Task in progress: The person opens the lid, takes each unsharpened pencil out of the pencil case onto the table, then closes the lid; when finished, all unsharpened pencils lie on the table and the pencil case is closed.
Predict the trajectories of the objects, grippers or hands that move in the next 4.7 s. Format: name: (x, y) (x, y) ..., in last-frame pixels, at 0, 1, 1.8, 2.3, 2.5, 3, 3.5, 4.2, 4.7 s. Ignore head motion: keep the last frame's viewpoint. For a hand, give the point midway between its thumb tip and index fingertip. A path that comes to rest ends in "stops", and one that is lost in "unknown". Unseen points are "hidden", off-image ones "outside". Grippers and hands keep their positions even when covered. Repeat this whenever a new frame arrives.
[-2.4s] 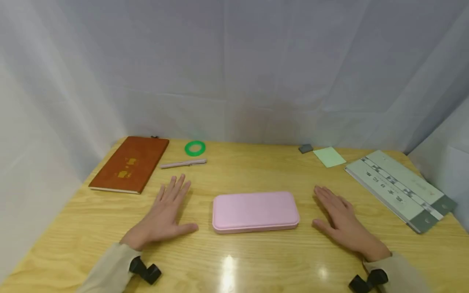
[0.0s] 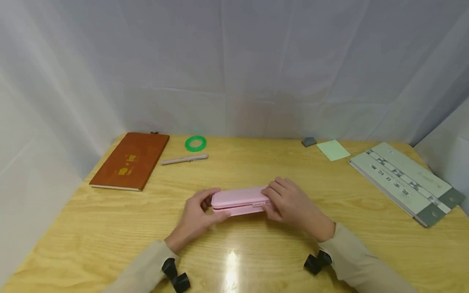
pink pencil case: (249, 201) (263, 202) stops
black striped pencil: hidden hidden hidden hidden (256, 205) (268, 201) (344, 207) (338, 205) (338, 205)
right hand: (256, 197) (260, 162) (264, 203) (264, 202) (261, 205) (280, 199) (343, 205) (264, 202) (282, 199)

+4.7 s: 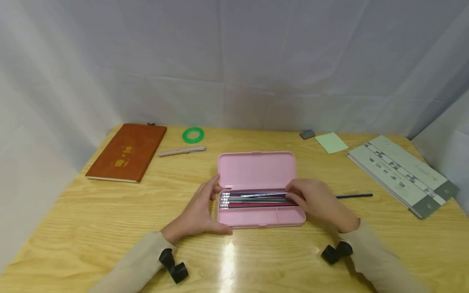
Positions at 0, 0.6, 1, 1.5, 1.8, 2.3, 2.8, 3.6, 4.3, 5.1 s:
dark blue striped pencil: (271, 194) (345, 205) (337, 202) stops
dark blue striped pencil: hidden hidden hidden hidden (259, 199) (330, 204) (341, 208) (346, 204) stops
red striped pencil: hidden hidden hidden hidden hidden hidden hidden hidden (323, 195) (343, 208)
right hand: (279, 192) (343, 203) (312, 194) (264, 196) (264, 195) (333, 203) (337, 202) (265, 195) (324, 197) (324, 201)

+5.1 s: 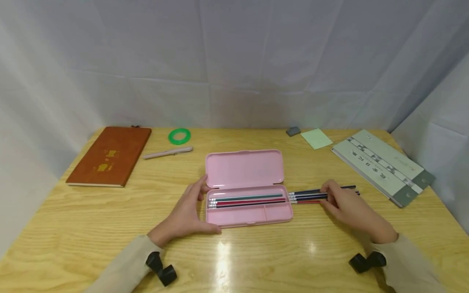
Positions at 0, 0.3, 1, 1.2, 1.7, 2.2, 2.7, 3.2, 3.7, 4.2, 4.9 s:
green striped pencil: (245, 198) (245, 198) (249, 191) (290, 189) (333, 211) (333, 201) stops
red striped pencil: hidden hidden hidden hidden (247, 201) (247, 201) (247, 201) (246, 200) (283, 195) (332, 210) (338, 203)
right hand: (311, 196) (279, 189) (264, 188) (299, 187) (340, 208) (326, 201) (276, 191) (256, 197) (292, 192) (339, 208) (268, 193)

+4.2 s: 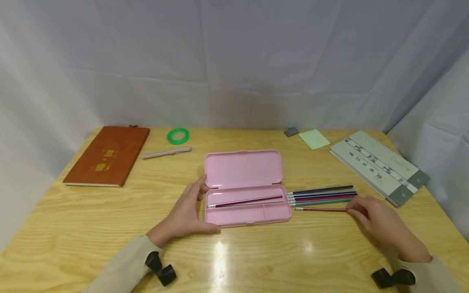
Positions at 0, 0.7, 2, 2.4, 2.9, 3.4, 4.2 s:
red striped pencil: (330, 209) (336, 202) stops
red striped pencil: (245, 202) (245, 202) (329, 209) (337, 203) stops
dark striped pencil: hidden hidden (246, 205) (246, 205) (246, 205) (264, 198) (324, 210)
right hand: (336, 208) (267, 193) (328, 210) (291, 197) (248, 203) (270, 199) (313, 208)

